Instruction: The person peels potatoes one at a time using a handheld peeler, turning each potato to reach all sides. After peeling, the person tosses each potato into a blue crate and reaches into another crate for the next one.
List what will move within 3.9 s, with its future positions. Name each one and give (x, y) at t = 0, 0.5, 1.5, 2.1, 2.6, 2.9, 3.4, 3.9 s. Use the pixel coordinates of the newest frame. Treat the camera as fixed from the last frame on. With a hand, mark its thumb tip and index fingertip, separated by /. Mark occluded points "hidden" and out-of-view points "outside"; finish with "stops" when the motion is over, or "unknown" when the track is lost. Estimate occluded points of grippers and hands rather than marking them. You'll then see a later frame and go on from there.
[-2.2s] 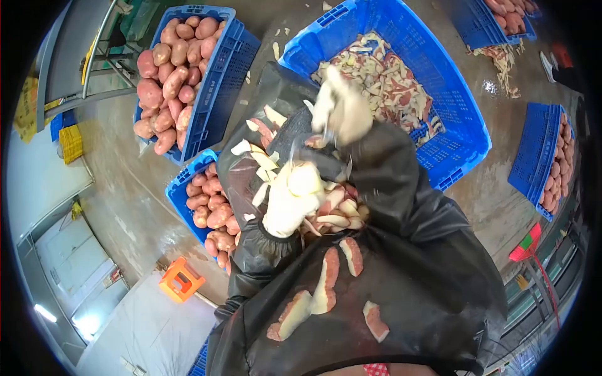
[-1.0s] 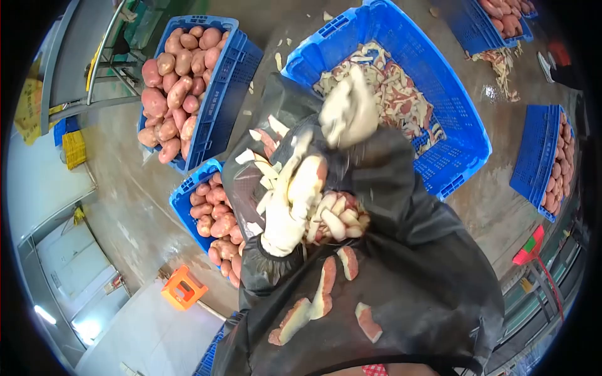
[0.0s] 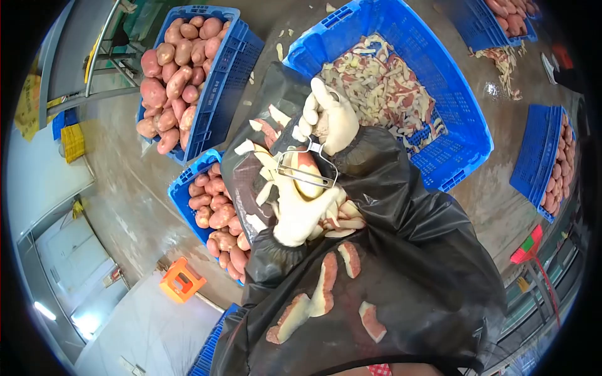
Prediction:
metal Y-shaped peeler: (309, 160) (317, 122) (322, 121) (326, 132) (314, 130) (312, 132) (315, 144) (336, 155)
large red-skinned potato: hidden hidden hidden hidden hidden hidden (294, 178) (322, 183)
left hand: (336, 190)/(302, 159) (309, 172)/(299, 147) (288, 168)/(309, 152) unknown
right hand: (320, 80)/(315, 108) (346, 57)/(340, 79) (345, 60)/(340, 80) (341, 48)/(332, 73) (308, 65)/(303, 86) (309, 62)/(298, 86) (364, 69)/(348, 98) (342, 79)/(341, 103)

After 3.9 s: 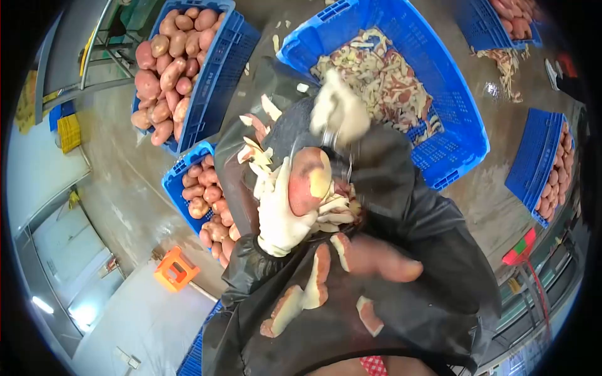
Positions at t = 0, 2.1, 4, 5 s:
metal Y-shaped peeler: (325, 152) (335, 117) (325, 170) (316, 157)
large red-skinned potato: (309, 180) (295, 188) (287, 186) (287, 183)
left hand: (309, 205)/(288, 161) (269, 214)/(301, 193) (281, 213)/(278, 170) (271, 206)/(274, 169)
right hand: (334, 75)/(332, 100) (380, 75)/(372, 95) (366, 89)/(347, 102) (319, 82)/(317, 112)

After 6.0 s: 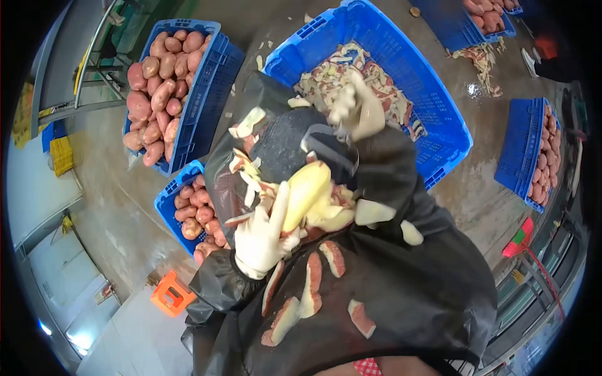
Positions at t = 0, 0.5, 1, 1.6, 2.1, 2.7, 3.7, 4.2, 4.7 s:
metal Y-shaped peeler: (332, 147) (334, 163) (282, 162) (293, 150) (314, 152) (287, 175) (300, 141) (295, 179) (309, 156)
large red-skinned potato: (303, 195) (311, 196) (250, 186) (290, 181) (285, 190) (285, 192) (278, 190) (290, 193) (287, 187)
left hand: (292, 227)/(284, 186) (293, 233)/(299, 198) (274, 201)/(229, 172) (297, 201)/(265, 177) (294, 207)/(263, 180) (293, 218)/(288, 186) (270, 206)/(263, 168) (300, 213)/(274, 176) (274, 203)/(270, 173)
right hand: (357, 72)/(356, 98) (332, 96)/(331, 117) (329, 83)/(316, 103) (296, 74)/(291, 95) (343, 80)/(340, 94) (312, 89)/(302, 118) (334, 68)/(327, 93) (304, 89)/(310, 109) (330, 73)/(327, 93)

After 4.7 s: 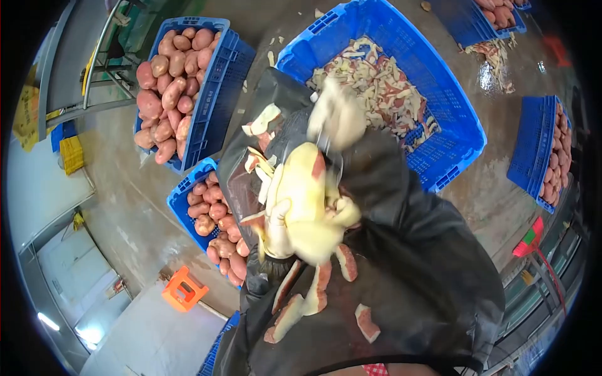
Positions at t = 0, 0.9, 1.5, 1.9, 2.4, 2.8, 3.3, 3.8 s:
metal Y-shaped peeler: (325, 155) (308, 154) (342, 118) (335, 132) (344, 130) (285, 176) (279, 175) (271, 176)
large red-skinned potato: (302, 186) (294, 185) (322, 177) (318, 182) (284, 192) hidden hidden hidden
left hand: (289, 203)/(285, 172) (307, 222)/(292, 168) (319, 194)/(304, 160) (318, 198)/(300, 169) (293, 215)/(285, 182) unknown
right hand: (344, 70)/(342, 91) (322, 84)/(318, 101) (371, 68)/(362, 85) (369, 82)/(363, 97) (378, 68)/(371, 82) (303, 83)/(300, 121) (255, 110)/(249, 132) (249, 108)/(246, 135)

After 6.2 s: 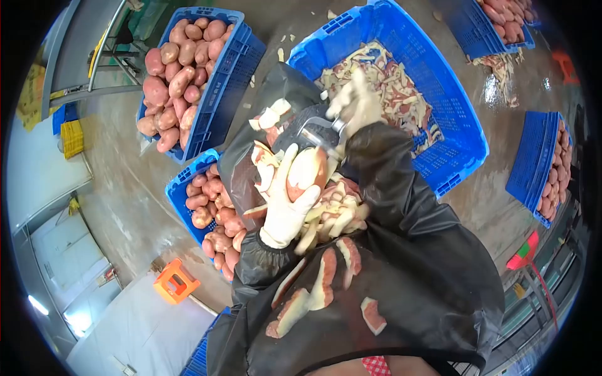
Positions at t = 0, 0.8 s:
metal Y-shaped peeler: (325, 133) (311, 181)
left hand: (323, 193)/(296, 150) (279, 180)/(311, 176)
right hand: (363, 71)/(351, 92) (352, 83)/(348, 103)

